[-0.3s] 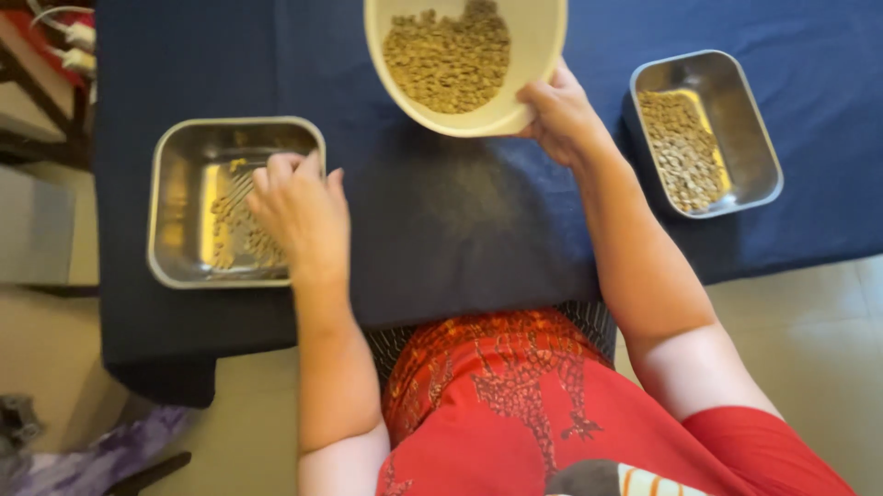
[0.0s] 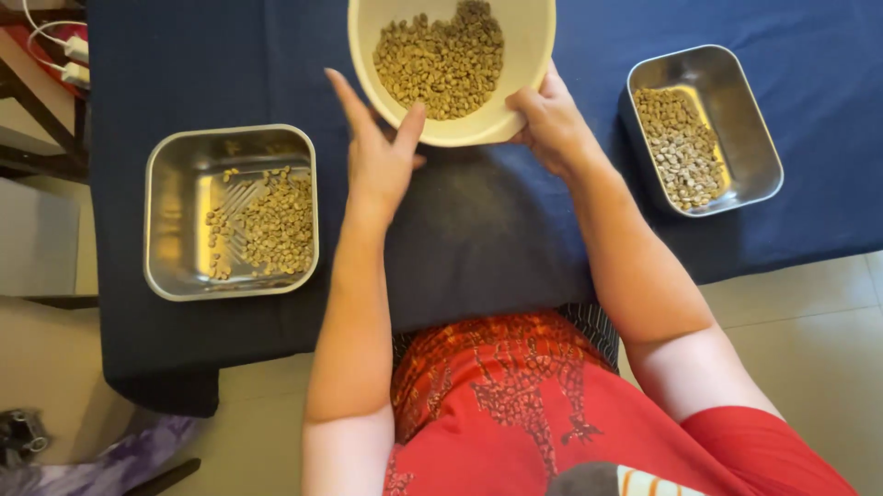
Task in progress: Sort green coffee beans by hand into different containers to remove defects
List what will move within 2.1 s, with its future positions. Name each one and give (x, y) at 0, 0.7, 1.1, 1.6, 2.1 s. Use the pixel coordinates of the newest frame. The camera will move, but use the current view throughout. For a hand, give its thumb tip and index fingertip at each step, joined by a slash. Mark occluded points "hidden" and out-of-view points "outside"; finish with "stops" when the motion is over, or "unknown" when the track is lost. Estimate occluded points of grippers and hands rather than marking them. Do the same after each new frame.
cream plastic bowl of coffee beans: (451, 52) (460, 50) (454, 42) (449, 41) (426, 43)
left hand: (420, 111)/(326, 72) (434, 133)/(434, 98) (430, 130)/(444, 113) (423, 134)/(432, 103) (404, 109)/(409, 99)
right hand: (511, 103)/(510, 57) (421, 116)/(434, 57) (422, 110)/(420, 79) (421, 68)/(443, 75) (461, 172)/(478, 167)

